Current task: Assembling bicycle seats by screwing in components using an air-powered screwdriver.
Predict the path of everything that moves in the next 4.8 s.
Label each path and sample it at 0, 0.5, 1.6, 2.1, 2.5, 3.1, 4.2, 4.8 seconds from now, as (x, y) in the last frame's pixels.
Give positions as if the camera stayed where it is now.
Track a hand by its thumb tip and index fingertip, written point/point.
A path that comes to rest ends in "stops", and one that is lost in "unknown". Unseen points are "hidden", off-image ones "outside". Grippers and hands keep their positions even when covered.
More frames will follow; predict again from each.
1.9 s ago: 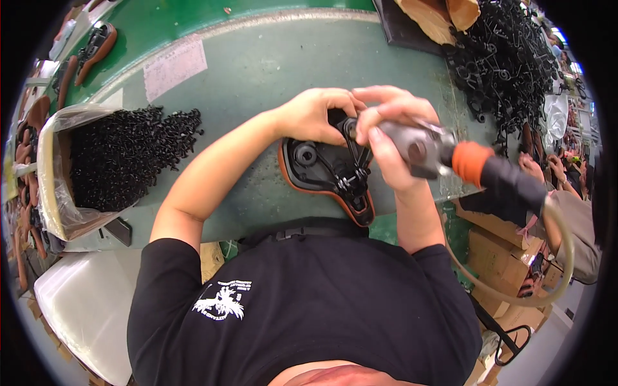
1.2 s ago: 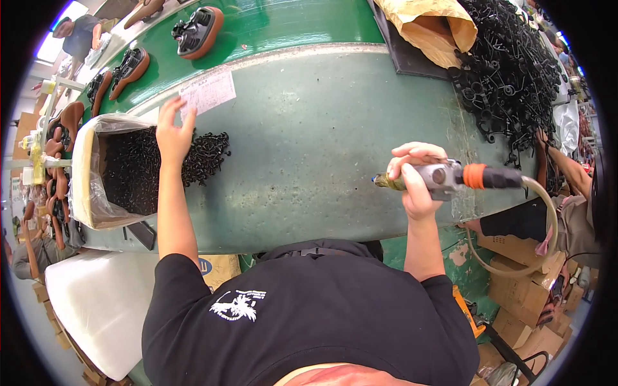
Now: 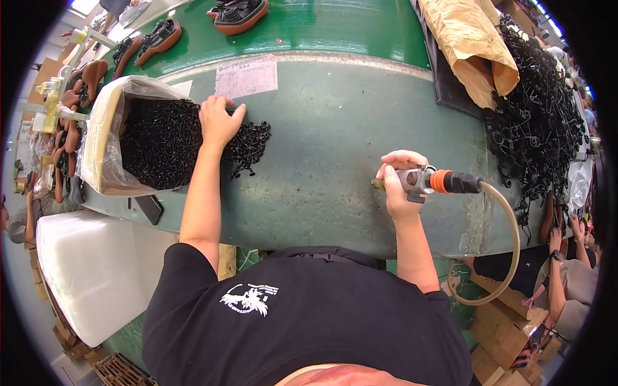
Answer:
air-powered screwdriver: (417, 180) (407, 181) (395, 183) (491, 338) (446, 376) (486, 317) (409, 236) (462, 287)
brown and black bicycle seat: hidden hidden (573, 245) (573, 245) (573, 245) (573, 245) (376, 196) (370, 191)
small black screw: hidden hidden hidden hidden hidden hidden (321, 169) (358, 231)
left hand: (240, 108)/(228, 105) (240, 110)/(230, 112) (267, 127)/(262, 125) (257, 125)/(255, 124) (260, 126)/(257, 124) (286, 149)/(284, 144) (312, 170)/(318, 165) (347, 229)/(358, 220)
right hand: (386, 169)/(398, 156) (377, 170)/(388, 159) (372, 176)/(384, 171) (463, 330)/(493, 328) outside (441, 317)/(462, 296) (385, 260)/(386, 246) (435, 287)/(456, 268)

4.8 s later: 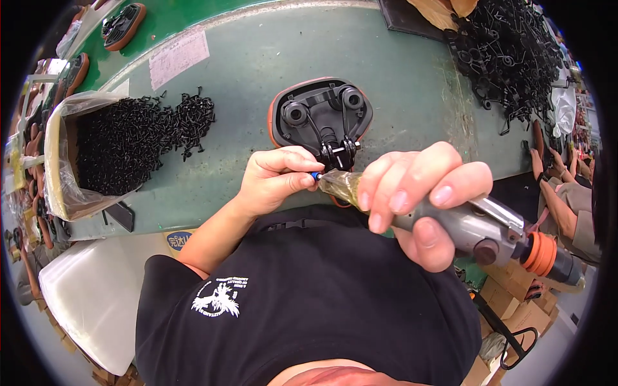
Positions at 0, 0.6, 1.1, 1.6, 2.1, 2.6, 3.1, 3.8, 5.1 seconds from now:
air-powered screwdriver: (459, 224) (427, 169) (338, 138) (323, 133) (345, 174) (442, 215) (490, 241) (461, 170) (458, 166)
brown and black bicycle seat: (322, 127) (325, 126) (324, 128) (329, 132) (323, 142) (325, 136) (325, 136) (330, 147) (331, 148)
small black screw: (309, 175) (283, 117) hidden hidden hidden hidden hidden hidden hidden
small black screw: hidden hidden hidden hidden hidden hidden (356, 172) (366, 105) hidden
left hand: (307, 177)/(316, 164) (299, 124)/(290, 92) (306, 126)/(291, 98) (310, 124)/(297, 104) (299, 154)/(285, 133) (231, 141)/(228, 143) (336, 174)/(348, 173) (327, 128)/(338, 105) (319, 124)/(333, 101)
right hand: (420, 228)/(443, 198) (375, 161)/(395, 127) (301, 127)/(318, 98) (299, 123)/(316, 99) (313, 176)/(308, 137) (415, 222)/(454, 194) (453, 247)/(485, 226) (410, 142)/(433, 124) (402, 137)/(422, 118)

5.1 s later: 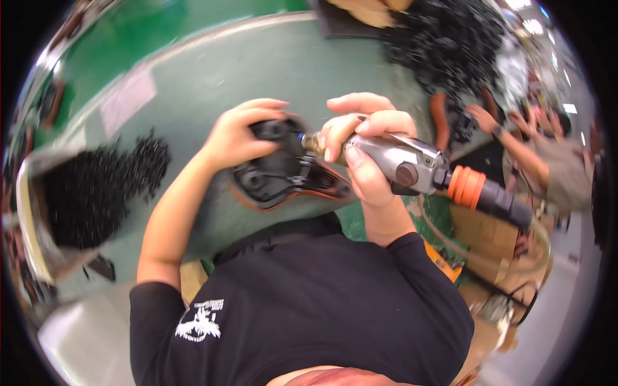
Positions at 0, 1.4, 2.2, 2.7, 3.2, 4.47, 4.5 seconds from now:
air-powered screwdriver: (406, 164) (363, 178) (414, 221) (419, 209) (403, 184) (373, 185) (376, 184)
brown and black bicycle seat: (282, 169) (70, 79) stops
brown and black bicycle seat: (452, 124) (282, 150) (284, 145) (284, 145) (286, 144) (289, 156) (289, 156)
small black screw: hidden hidden (188, 146) (276, 192) (271, 137) hidden hidden
left hand: (269, 145)/(278, 120) (173, 161)/(166, 162) (192, 150)/(187, 145) (274, 197)/(282, 184) (266, 140)/(248, 121) (184, 155)/(175, 149) (179, 153)/(171, 148)
right hand: (346, 148)/(362, 126) (346, 208)/(339, 192) (383, 232)/(415, 202) (380, 223)/(396, 182) (348, 177)/(367, 148) (351, 191)/(360, 154) (352, 185)/(365, 147)

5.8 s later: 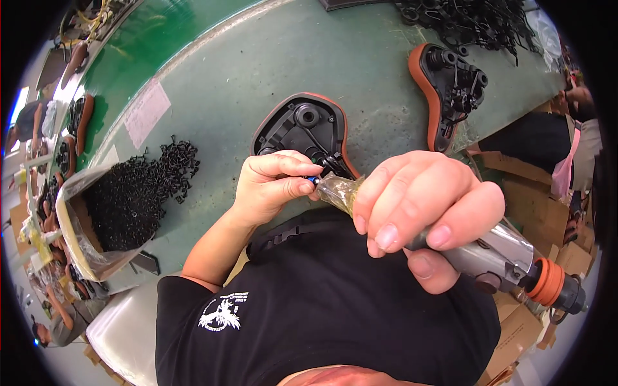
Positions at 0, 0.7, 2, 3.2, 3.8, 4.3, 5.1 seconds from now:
air-powered screwdriver: (468, 249) (453, 192) (366, 98) (381, 128) (419, 213) (396, 242) (388, 227)
brown and black bicycle seat: (304, 137) (308, 153) (284, 161) (69, 109) stops
brown and black bicycle seat: (448, 89) (448, 89) (448, 89) (344, 94) (286, 133) (286, 133) (294, 127)
small black screw: (306, 178) (312, 127) hidden hidden hidden hidden hidden
small black screw: hidden hidden hidden hidden (250, 156) (262, 190) (232, 159)
left hand: (305, 187)/(314, 167) (299, 135)/(307, 94) (312, 129)/(320, 100) (198, 157)/(195, 157) (234, 159)/(248, 146) (273, 183)/(281, 174) (266, 139)/(241, 103)
right hand: (406, 264)/(445, 241) (387, 172)/(410, 143) (305, 106)/(303, 88) (357, 151)/(355, 138) (388, 232)/(406, 175) (351, 247)/(376, 213) (341, 211)/(349, 190)

